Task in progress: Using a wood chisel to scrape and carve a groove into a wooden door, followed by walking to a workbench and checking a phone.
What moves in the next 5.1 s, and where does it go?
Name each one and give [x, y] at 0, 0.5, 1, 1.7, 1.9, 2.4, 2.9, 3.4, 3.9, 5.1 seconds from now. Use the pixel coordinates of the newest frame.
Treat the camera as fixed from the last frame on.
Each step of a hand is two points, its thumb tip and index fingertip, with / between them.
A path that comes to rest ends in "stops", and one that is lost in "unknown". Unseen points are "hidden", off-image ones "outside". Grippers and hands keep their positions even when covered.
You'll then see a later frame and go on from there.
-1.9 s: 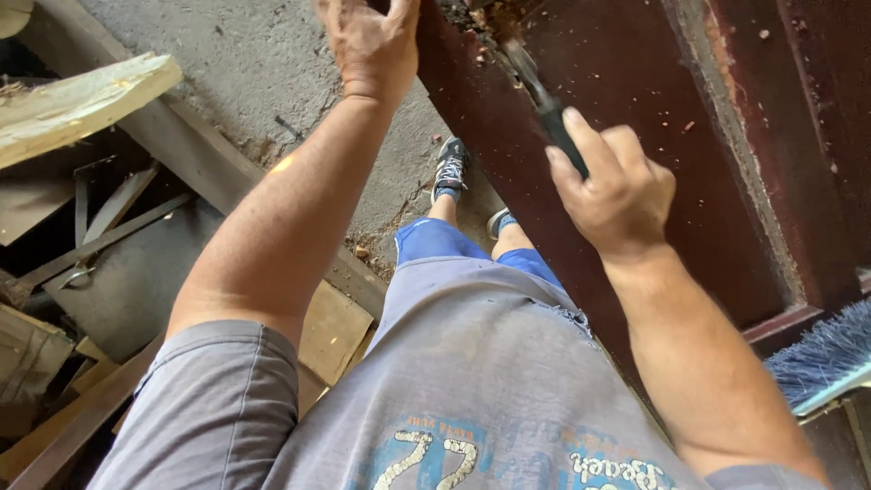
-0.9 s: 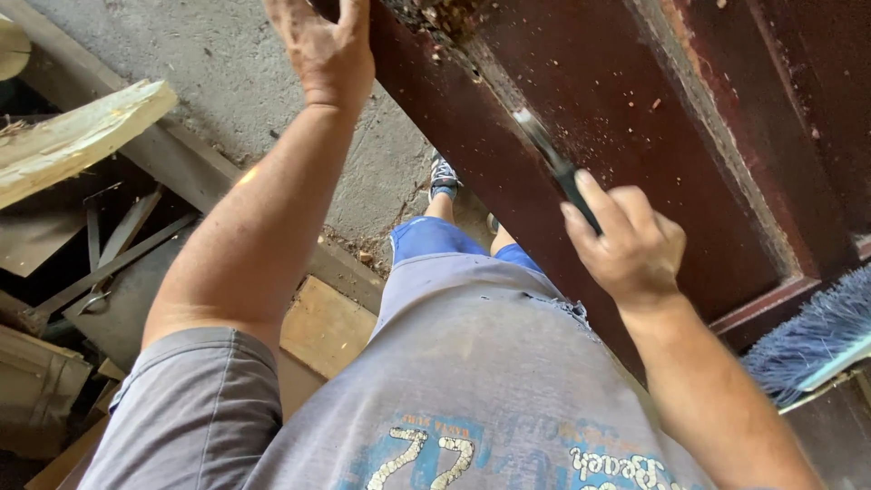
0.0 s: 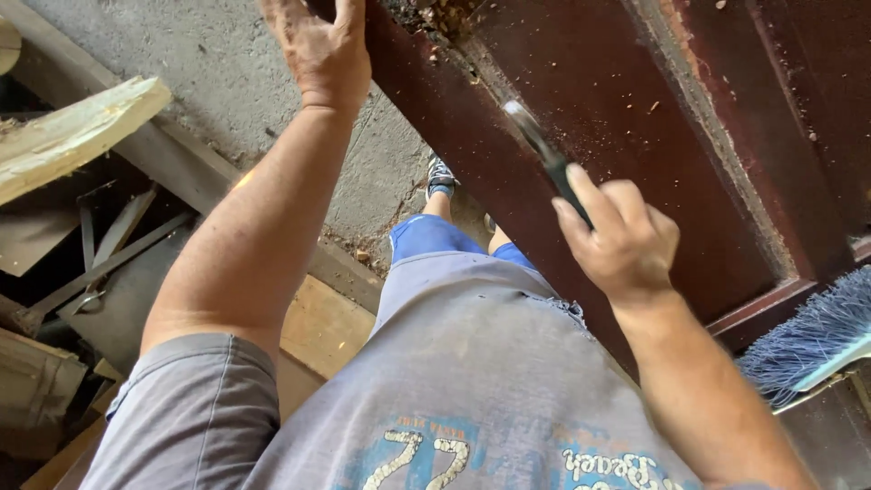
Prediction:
wood chisel with black handle: [551, 161] [549, 155] [556, 164] [564, 173] [533, 128] [552, 156] [528, 123] [595, 212] [581, 193] [622, 242]
left hand: outside outside outside outside outside outside outside [329, 0]/outside outside outside
right hand: [562, 195]/[577, 173] [563, 190]/[575, 169] [569, 196]/[582, 178] [566, 202]/[581, 180] [545, 165]/[557, 141] [560, 192]/[574, 169] [538, 163]/[550, 135] [601, 243]/[619, 227] [591, 225]/[605, 209] [624, 274]/[646, 258]

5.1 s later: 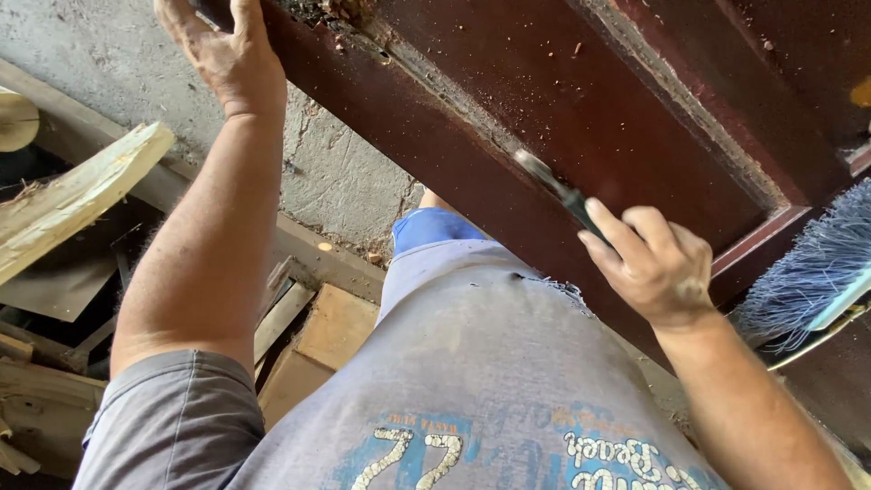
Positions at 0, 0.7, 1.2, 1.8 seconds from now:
wood chisel with black handle: [570, 199] [616, 246] [608, 230] [561, 148]
left hand: outside outside [330, 61]/[274, 5] [534, 193]/[545, 168]
right hand: [579, 232]/[596, 211] [623, 275]/[637, 260] [598, 272]/[636, 253] [654, 280]/[681, 276]

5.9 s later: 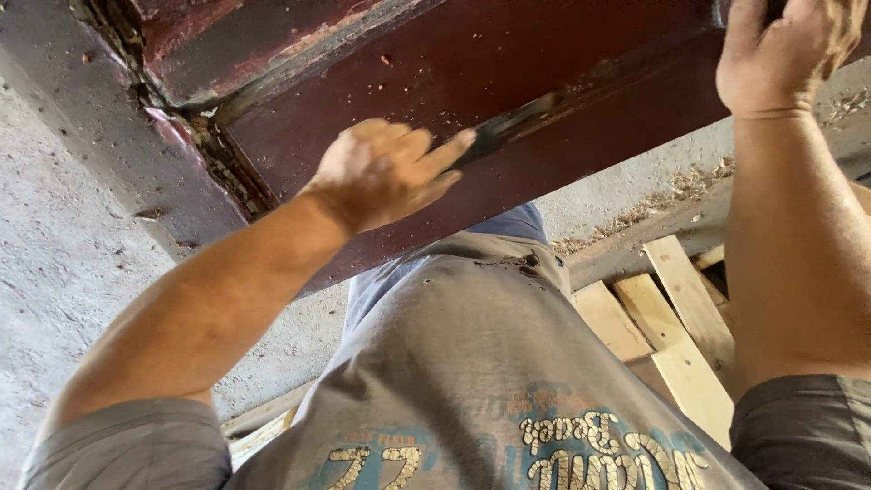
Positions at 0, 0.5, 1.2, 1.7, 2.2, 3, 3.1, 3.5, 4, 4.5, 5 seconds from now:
wood chisel with black handle: [483, 137] [491, 129] [456, 155] [597, 134] [636, 155] outside outside outside outside outside outside
left hand: [452, 172]/[465, 136] [462, 165]/[474, 129] [433, 178]/[426, 147] [581, 187]/[577, 153] [636, 156]/[662, 122] [593, 183]/[621, 156] [640, 180]/[673, 154] outside outside outside outside

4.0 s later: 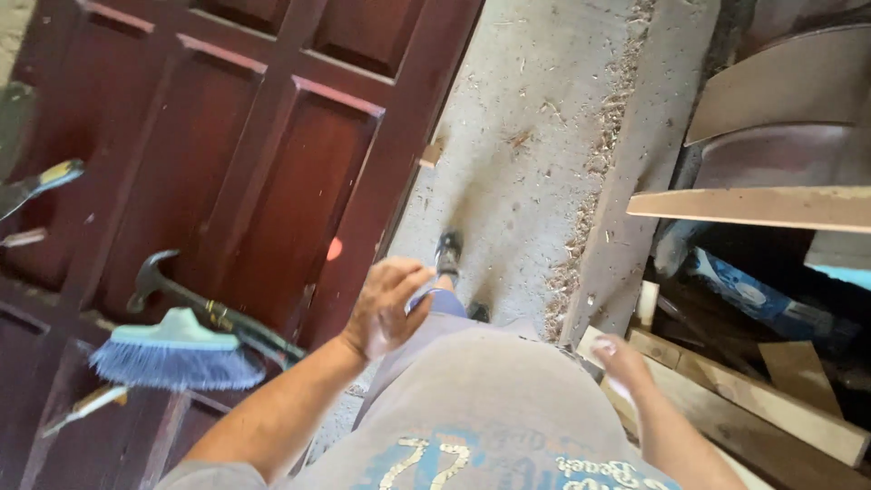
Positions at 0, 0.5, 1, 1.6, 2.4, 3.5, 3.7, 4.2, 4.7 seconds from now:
wood chisel with black handle: [419, 293] [485, 113] outside hidden hidden outside outside hidden hidden
left hand: [433, 294]/[436, 272] [458, 73]/[475, 23] outside outside outside outside outside outside outside
right hand: [587, 353]/[591, 342] [621, 278]/[617, 276] [733, 154]/[729, 161] [717, 53]/[713, 60] outside outside outside outside outside

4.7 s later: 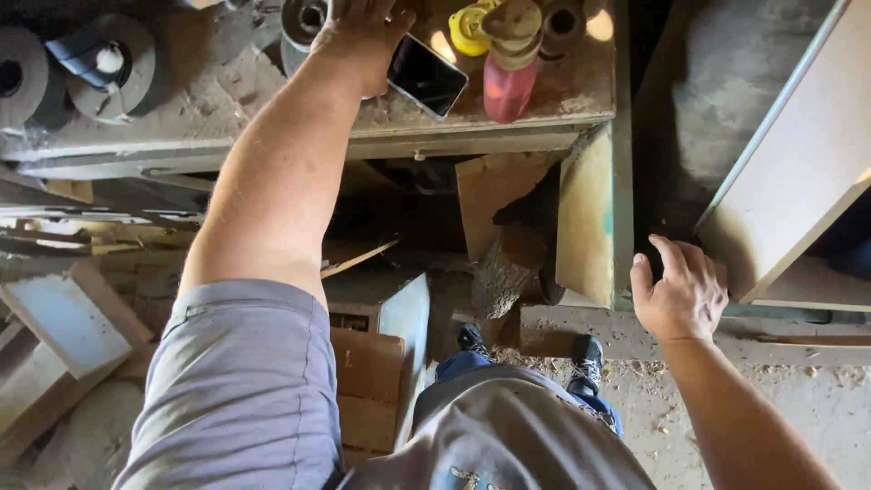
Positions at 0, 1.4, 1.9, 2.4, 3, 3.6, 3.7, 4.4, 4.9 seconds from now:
left hand: [377, 80]/[411, 12] [406, 102]/[439, 48] [407, 104]/[436, 35] [389, 107]/[405, 28] [374, 101]/[370, 38] [408, 103]/[430, 33] [410, 103]/[436, 20] [390, 90]/[430, 33] [401, 97]/[435, 34]

